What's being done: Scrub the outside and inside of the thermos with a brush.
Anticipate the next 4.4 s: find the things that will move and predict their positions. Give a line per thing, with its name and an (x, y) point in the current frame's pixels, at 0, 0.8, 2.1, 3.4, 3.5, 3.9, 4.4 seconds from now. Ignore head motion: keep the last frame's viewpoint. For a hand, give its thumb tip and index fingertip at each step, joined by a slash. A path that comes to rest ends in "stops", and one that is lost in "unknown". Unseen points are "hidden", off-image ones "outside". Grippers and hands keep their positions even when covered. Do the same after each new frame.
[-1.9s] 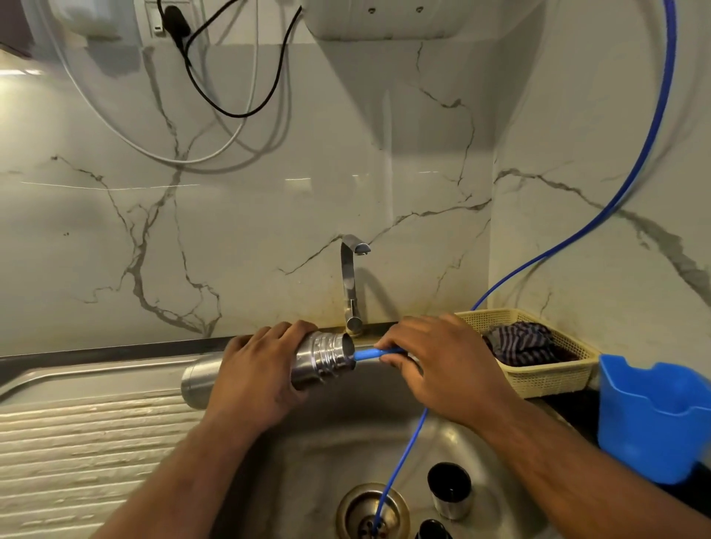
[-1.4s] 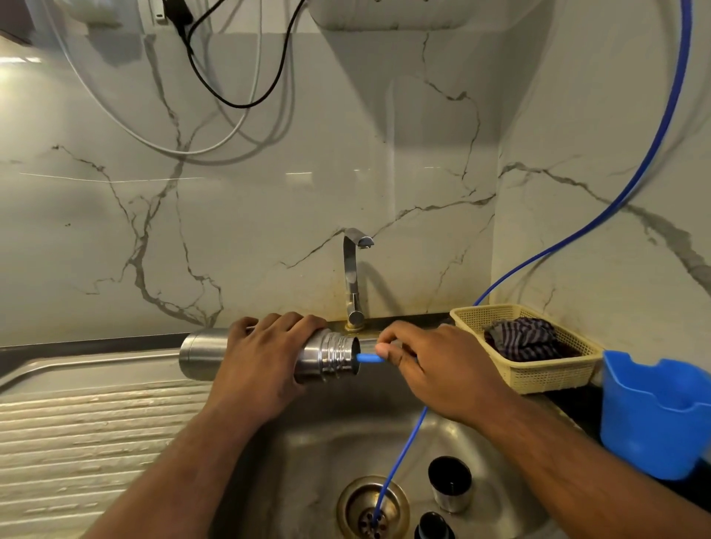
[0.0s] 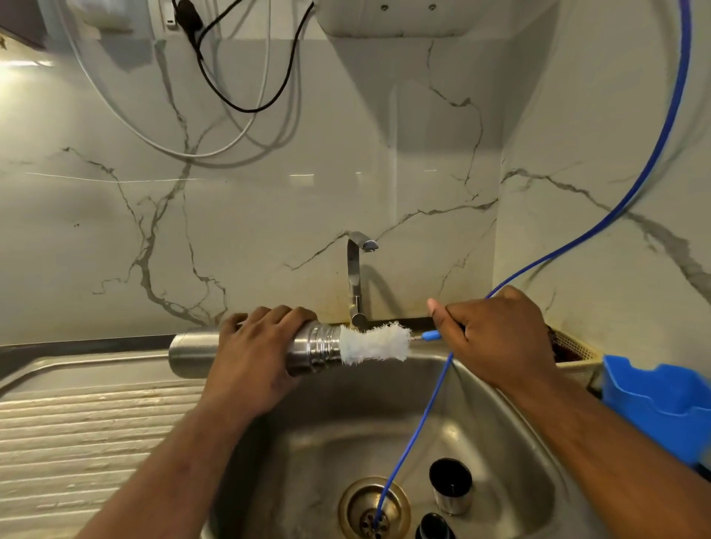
stainless steel thermos: (256, 351) (278, 368) (282, 359) (286, 370) (293, 370) (274, 365) (272, 357)
blue and white bottle brush: (424, 336) (431, 336) (374, 369) (378, 373) (382, 358) (374, 364) (378, 351)
left hand: (310, 375)/(314, 321) (326, 389)/(336, 328) (334, 377)/(345, 324) (334, 387)/(348, 335) (340, 392)/(354, 339) (328, 378)/(336, 323) (334, 368)/(336, 311)
right hand: (431, 298)/(462, 337) (450, 292)/(477, 330) (371, 363)/(374, 363) (373, 377)/(374, 354) (381, 358)/(382, 351) (361, 375)/(379, 361) (372, 354)/(402, 370)

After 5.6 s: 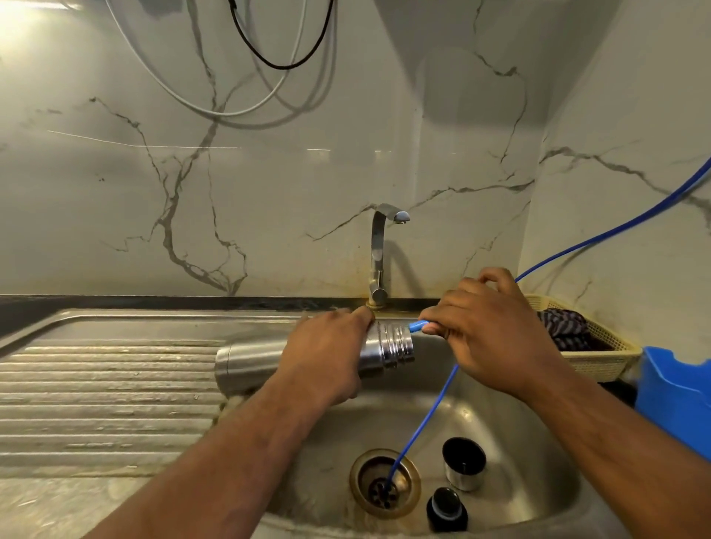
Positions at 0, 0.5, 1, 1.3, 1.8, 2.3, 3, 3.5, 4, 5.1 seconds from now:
stainless steel thermos: (313, 357) (322, 350) (318, 362) (307, 345) (314, 355) (307, 335) (313, 349) (315, 354) (326, 344) (341, 372)
blue and white bottle brush: (417, 327) (423, 326) (425, 339) (411, 340) (411, 328) (417, 318) (422, 339) (419, 348) (435, 331) (443, 342)
left hand: (361, 378)/(371, 321) (369, 372)/(379, 318) (365, 386)/(380, 332) (363, 364)/(370, 303) (369, 369)/(364, 310) (368, 343)/(361, 285) (374, 358)/(373, 310) (374, 367)/(376, 305) (385, 364)/(396, 304) (382, 406)/(398, 346)
right hand: (428, 325)/(423, 322) (434, 326)/(428, 315) (420, 337)/(419, 317) (415, 332)/(434, 350) (410, 327)/(423, 332) (419, 303)/(433, 326) (419, 344)/(420, 323) (422, 341)/(451, 360) (432, 325)/(437, 331) (438, 341)/(435, 329)

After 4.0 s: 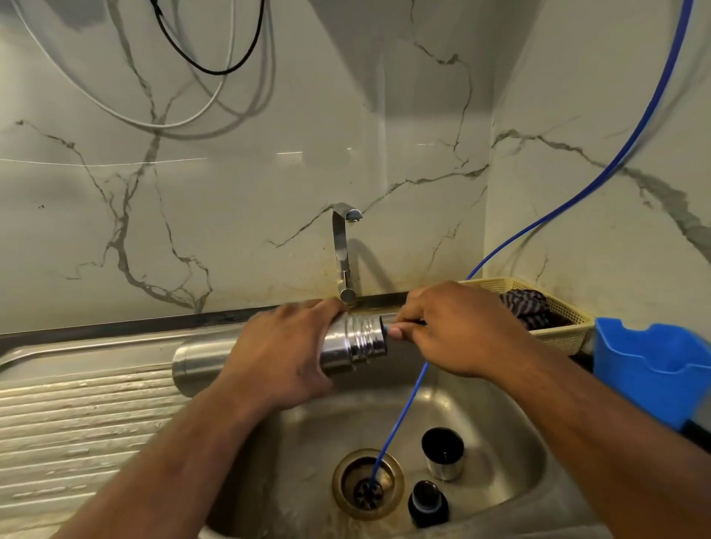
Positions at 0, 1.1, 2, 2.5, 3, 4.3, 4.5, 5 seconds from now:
stainless steel thermos: (280, 353) (301, 380) (251, 346) (297, 350) (235, 336) (412, 388) (403, 412) (390, 409)
blue and white bottle brush: (390, 327) (397, 337) (417, 281) (385, 312) (435, 266) outside outside (686, 243)
left hand: (344, 367)/(349, 304) (346, 409)/(358, 346) (302, 367)/(308, 306) (335, 374)/(338, 310) (276, 356)/(277, 297) (461, 365)/(412, 325) (460, 392)/(408, 347) (447, 393)/(398, 344)
right hand: (386, 321)/(393, 326) (392, 337)/(389, 325) (415, 269)/(430, 270) (384, 305)/(395, 300) (442, 253)/(452, 252) outside outside outside/(674, 204)

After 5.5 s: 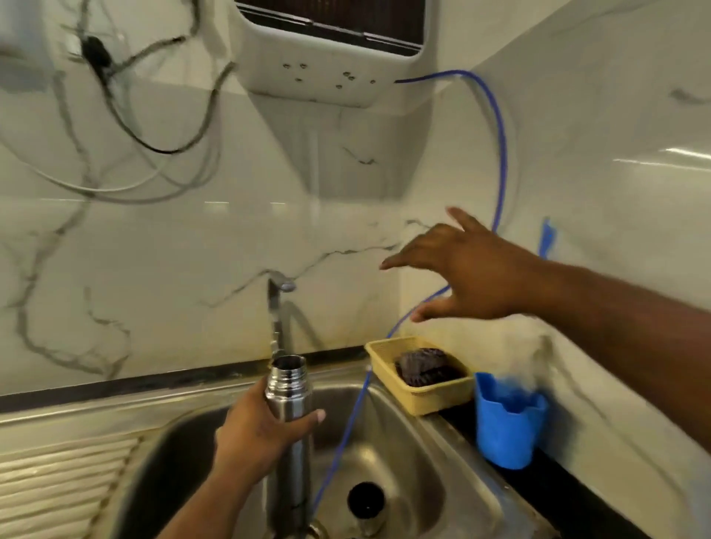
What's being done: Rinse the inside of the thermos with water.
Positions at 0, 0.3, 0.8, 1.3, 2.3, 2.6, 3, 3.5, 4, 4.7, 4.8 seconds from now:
stainless steel thermos: (289, 445) (270, 424) (304, 416) (316, 412) (309, 407) (314, 389) (292, 378) (271, 363) (299, 410) (258, 386) (266, 397)
left hand: (327, 417)/(292, 393) (286, 377)/(258, 371) (264, 382)/(265, 366) (267, 361)/(290, 326) (284, 386)/(265, 387) (288, 398)/(288, 422) (258, 384)/(275, 408) (282, 348)/(243, 328) (297, 372)/(284, 344) (209, 386)/(208, 400) (222, 396)/(223, 413)
right hand: (409, 319)/(379, 258) (257, 448)/(261, 372) (279, 407)/(305, 393) (295, 394)/(319, 403) (291, 393)/(313, 392) (299, 367)/(320, 373) (287, 374)/(304, 365) (277, 383)/(308, 361) (280, 421)/(292, 405) (298, 362)/(323, 385) (291, 363)/(297, 383)

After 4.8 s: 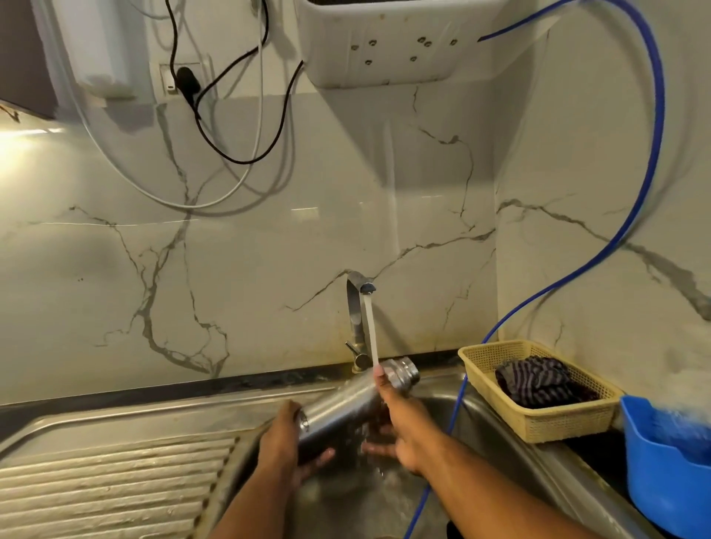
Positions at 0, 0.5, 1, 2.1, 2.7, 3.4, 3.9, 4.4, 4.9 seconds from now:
stainless steel thermos: (348, 407) (378, 455) (379, 445) (377, 440) (368, 446) (367, 505) (352, 440) (389, 457) (341, 414)
left hand: (304, 403)/(306, 421) (342, 385)/(336, 358) (367, 365)/(379, 342) (286, 451)/(289, 442) (310, 456)/(312, 447) (307, 453)/(311, 446) (297, 447)/(302, 448) (287, 427)/(298, 455) (286, 410)/(297, 430)
right hand: (372, 372)/(380, 392) (350, 430)/(374, 397) (355, 426)/(376, 392) (341, 416)/(365, 384) (337, 427)/(360, 389) (320, 459)/(340, 423) (318, 421)/(342, 375) (337, 415)/(359, 382) (365, 364)/(401, 349)

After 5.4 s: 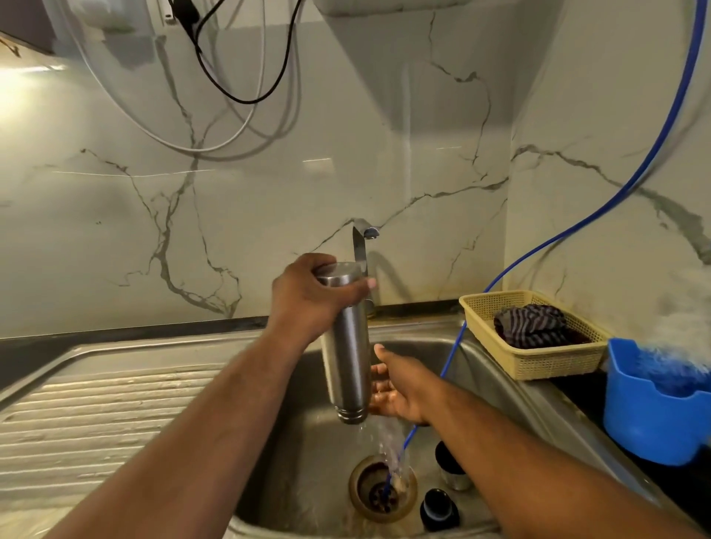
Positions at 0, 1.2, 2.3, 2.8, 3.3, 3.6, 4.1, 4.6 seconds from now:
stainless steel thermos: (345, 342) (374, 362) (384, 369) (376, 363) (373, 341) (372, 363) (374, 366) (358, 346)
left hand: (374, 281)/(336, 258) (336, 319)/(335, 312) (350, 286)/(353, 286) (324, 365)/(326, 357) (327, 370)/(331, 361) (329, 373)/(334, 364) (325, 379)/(330, 371) (328, 344)/(336, 378)
right hand: (374, 348)/(361, 374) (349, 343)/(378, 324) (360, 356)/(386, 326) (351, 353)/(379, 331) (356, 343)/(385, 321) (351, 350)/(380, 326) (353, 347)/(380, 327) (353, 326)/(395, 292)

